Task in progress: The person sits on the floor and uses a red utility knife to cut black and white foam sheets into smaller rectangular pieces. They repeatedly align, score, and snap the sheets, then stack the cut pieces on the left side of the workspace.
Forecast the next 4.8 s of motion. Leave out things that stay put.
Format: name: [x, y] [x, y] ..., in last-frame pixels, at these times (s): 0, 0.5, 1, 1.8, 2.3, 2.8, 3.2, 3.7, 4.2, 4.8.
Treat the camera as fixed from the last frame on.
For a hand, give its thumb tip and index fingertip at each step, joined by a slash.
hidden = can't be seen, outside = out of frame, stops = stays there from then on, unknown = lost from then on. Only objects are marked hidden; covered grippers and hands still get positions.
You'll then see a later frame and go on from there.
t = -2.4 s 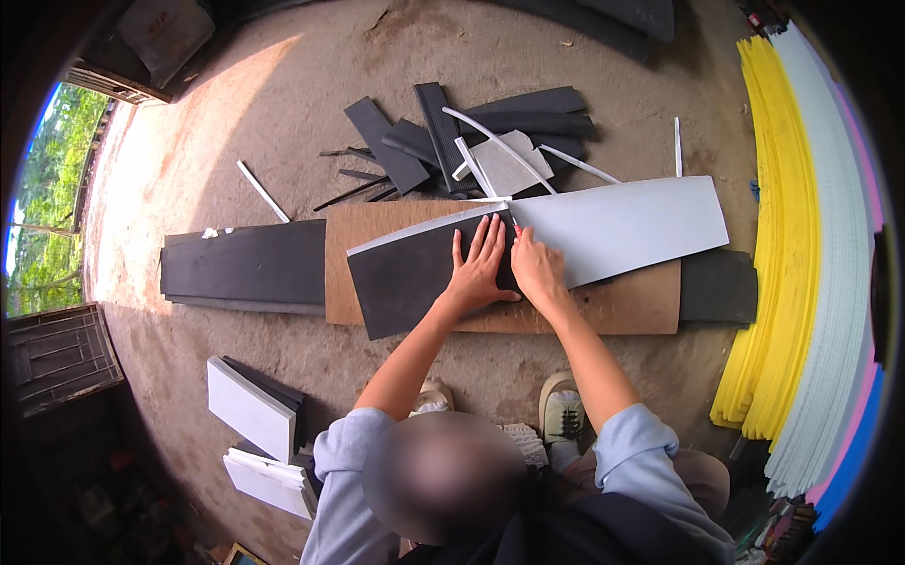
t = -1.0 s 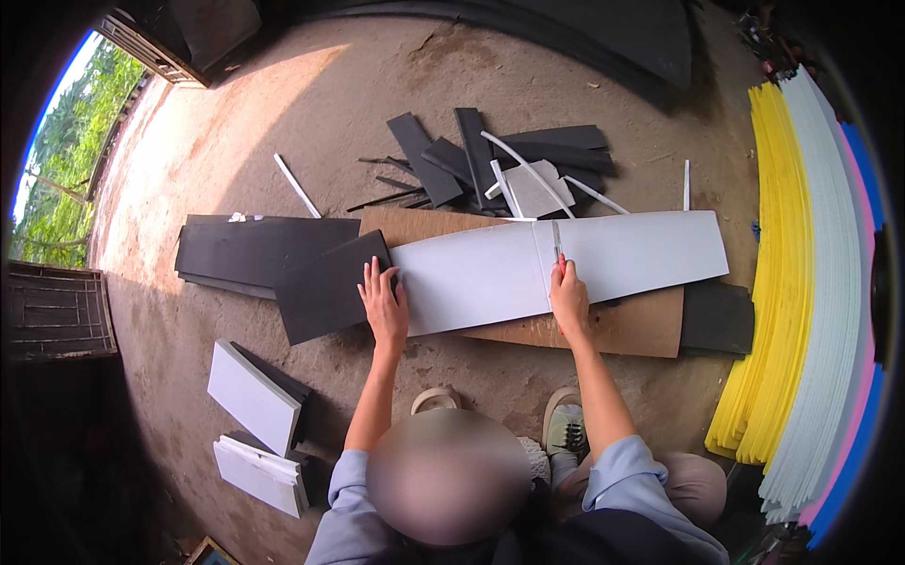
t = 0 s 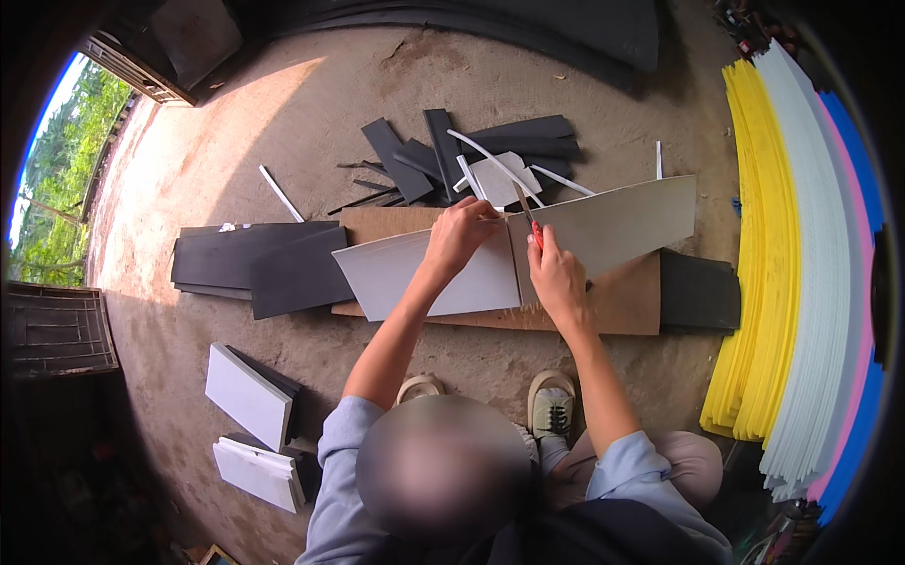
red utility knife: [536, 230] [540, 274] [533, 274] [519, 283] [577, 267] [553, 172] [516, 264] [492, 251] [450, 255] [448, 246]
black rectangular foam piece: [298, 273] [298, 273] [298, 273] [298, 273] [298, 273] [298, 273] [298, 273] [298, 273] [299, 279] [394, 266]
white rectangular foam piece: [424, 275] [411, 251] [411, 252] [414, 244] [446, 238] [473, 218] [410, 206] [417, 273] [413, 274] [438, 237]
long white foam sheet: [611, 233] [607, 185] [606, 193] [607, 239] stops
left hand: [499, 230]/[491, 219] [501, 240]/[499, 233] [501, 243]/[498, 237] [500, 240]/[501, 231] [467, 203]/[459, 193] [444, 185]/[395, 135] [403, 257]/[367, 242] [393, 306]/[368, 285] [316, 296]/[307, 311] [371, 298]/[360, 281]
right hand: [533, 241]/[542, 240] [530, 271]/[541, 269] [521, 276]/[534, 274] [512, 291]/[521, 290] [548, 244]/[553, 251] [516, 174]/[533, 161] [495, 238]/[506, 231] [494, 263]/[507, 241] [466, 294]/[456, 254] [465, 271]/[455, 241]

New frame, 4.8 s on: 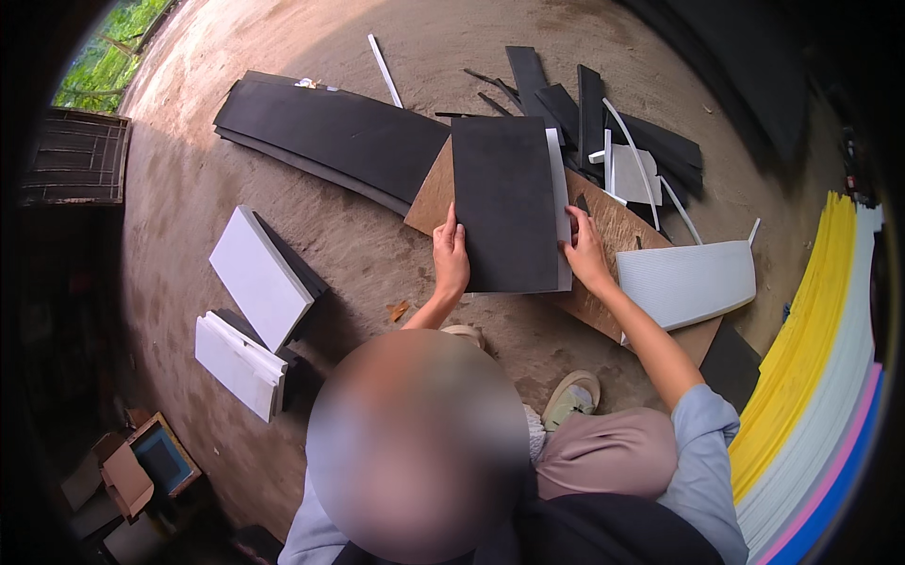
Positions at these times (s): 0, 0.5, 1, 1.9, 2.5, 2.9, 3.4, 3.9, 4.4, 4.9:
left hand: [458, 224]/[450, 201] [477, 239]/[464, 213] [483, 246]/[473, 211] [482, 217]/[472, 196] [486, 182]/[471, 166] [478, 177]/[499, 120] [479, 225]/[466, 181] [482, 247]/[476, 214] [481, 247]/[476, 215] [485, 202]/[467, 167]
right hand: [562, 243]/[568, 208] [554, 245]/[561, 215] [556, 252]/[570, 219] [557, 250]/[571, 215] [553, 258]/[566, 211] [548, 259]/[566, 213] [550, 254]/[567, 210] [558, 253]/[571, 210] stops

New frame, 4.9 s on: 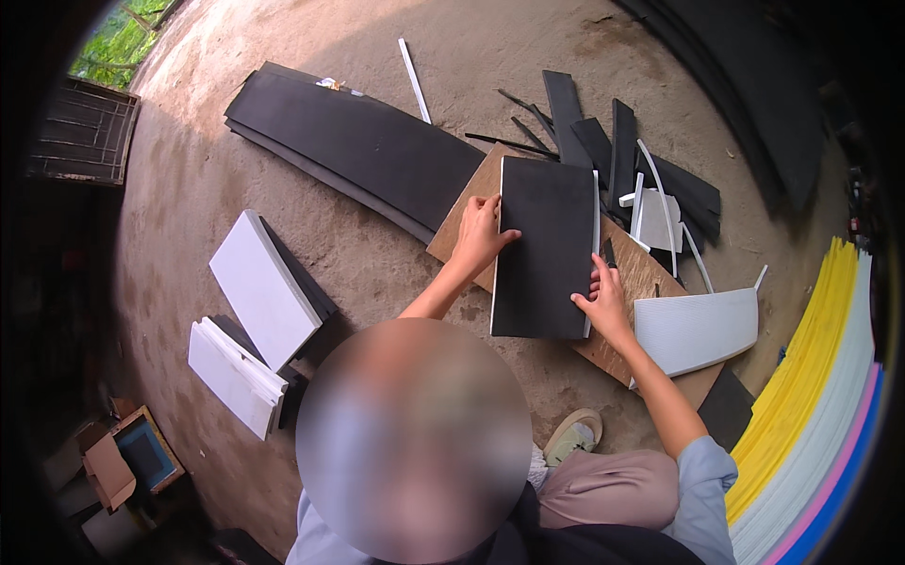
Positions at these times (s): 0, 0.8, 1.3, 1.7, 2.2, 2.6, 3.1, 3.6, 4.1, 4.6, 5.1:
red utility knife: [609, 258] [609, 258] [626, 304] [623, 286] [629, 237] [613, 192] [612, 238] [596, 366] [640, 306] [611, 187] [608, 299]
white rectangular foam piece: [595, 226] [595, 226] [607, 265] [613, 270] [627, 263] [651, 280] stops
left hand: [513, 235]/[497, 196] [503, 227]/[544, 152] [533, 347]/[567, 275] [538, 337]/[561, 281] [549, 290]/[559, 207] [551, 296]/[563, 210] [553, 293]/[565, 207] [550, 286]/[562, 202] [547, 290]/[558, 204] unknown
right hand: [576, 299]/[595, 255] [567, 299]/[589, 257] [617, 298]/[628, 273] [603, 299]/[621, 276] [603, 240]/[611, 241] [592, 206]/[601, 208] [597, 245]/[599, 246] [577, 364]/[580, 367] [608, 310]/[614, 309] [591, 199]/[595, 205] [587, 301]/[587, 306]

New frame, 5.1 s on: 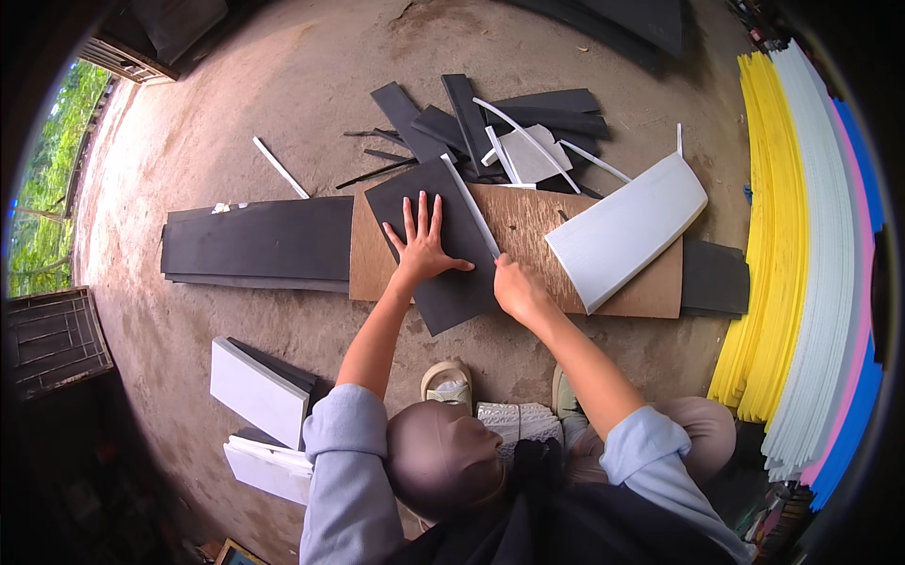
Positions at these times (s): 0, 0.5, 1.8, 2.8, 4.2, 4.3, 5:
red utility knife: [498, 258] [539, 281] [601, 184] [589, 253] [579, 264] [581, 265] [569, 256]
black rectangular foam piece: [434, 243] [435, 243] [340, 314] stops
white rectangular foam piece: [474, 210] [474, 210] [458, 223] [488, 255] [490, 269] [490, 269] [486, 262]
left hand: [470, 273]/[436, 198] [469, 261]/[434, 197] [418, 132]/[382, 64] [529, 202]/[519, 180] [521, 214]/[513, 197] [519, 214]/[511, 196] [546, 197]/[524, 178]
right hand: [501, 265]/[507, 268] [526, 284]/[537, 295] [552, 190]/[571, 173] [563, 238]/[580, 231] [563, 255]/[574, 248] [564, 259]/[573, 252] [560, 251]/[560, 247]

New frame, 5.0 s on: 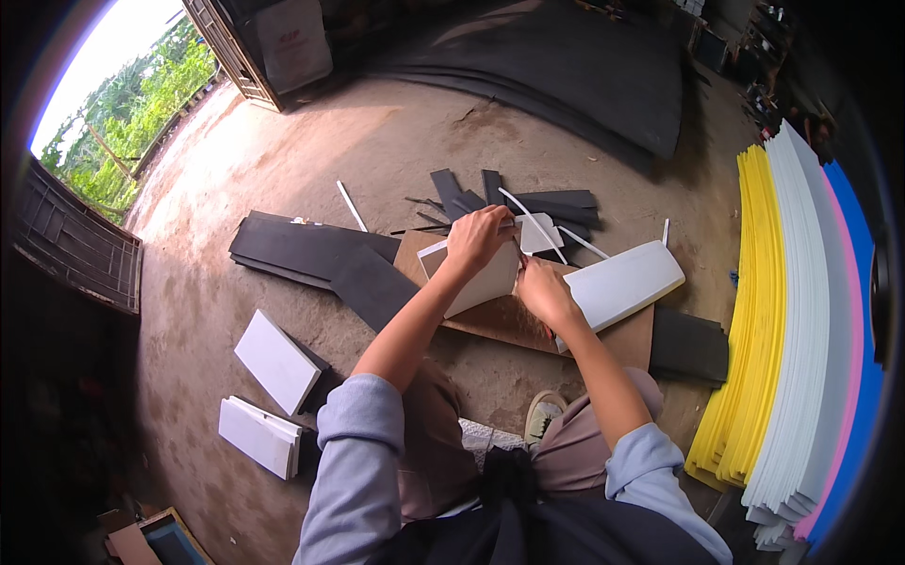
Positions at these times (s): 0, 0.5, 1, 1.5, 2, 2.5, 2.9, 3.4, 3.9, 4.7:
red utility knife: [523, 261] [516, 258] [517, 279] [513, 337] [554, 246] [584, 231] [579, 259] [500, 274] [467, 296] [467, 296]
white rectangular foam piece: [478, 275] [475, 275] [480, 269] [476, 259] [462, 245] [427, 267] [401, 237] [392, 262] [324, 297] [275, 357]
thin white foam strip: hidden hidden hidden hidden [483, 211] [494, 158] [521, 229] [513, 227] stops
left hand: [517, 233]/[506, 222] [517, 232]/[506, 222] [512, 245]/[504, 229] [505, 235]/[492, 222] [445, 198]/[434, 191] [352, 219]/[347, 197] [333, 252]/[336, 251] [367, 308]/[369, 300] [321, 349]/[313, 342] [361, 334]/[337, 322]
right hand: [526, 271]/[529, 274] [518, 270]/[523, 274] [516, 289]/[524, 296] [511, 344]/[519, 347] [537, 261]/[548, 248] [562, 215]/[563, 226] [564, 242]/[571, 243] [507, 286]/[505, 263] [375, 311]/[373, 296] [433, 285]/[428, 279]

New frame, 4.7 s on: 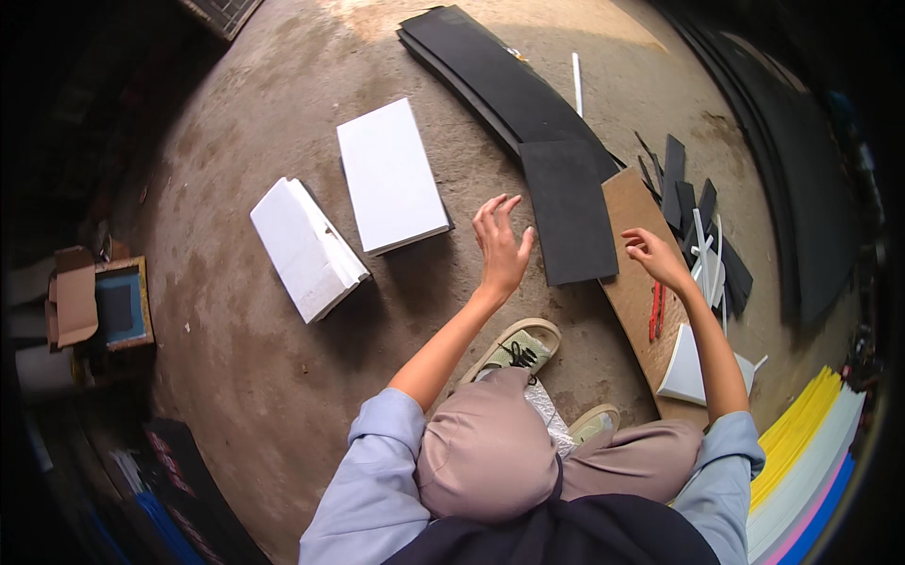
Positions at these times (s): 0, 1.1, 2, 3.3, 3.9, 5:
red utility knife: [656, 307] [698, 424] [761, 466] [707, 337] [713, 336] [706, 350]
black rectangular foam piece: [568, 212] [568, 212] [568, 212] [618, 265] [639, 280] [643, 272]
long white foam sheet: [700, 370] [704, 375] [727, 351] [718, 317] stops
left hand: [530, 233]/[516, 201] [676, 352]/[683, 312] [681, 300]/[693, 298] [583, 194]/[580, 200] [601, 221]/[599, 201] [590, 241]/[601, 221]
right hand: [628, 249]/[624, 236] [692, 422]/[693, 422] [762, 458]/[760, 460] [694, 345]/[709, 346] [687, 333]/[700, 328] [675, 319]/[690, 309]

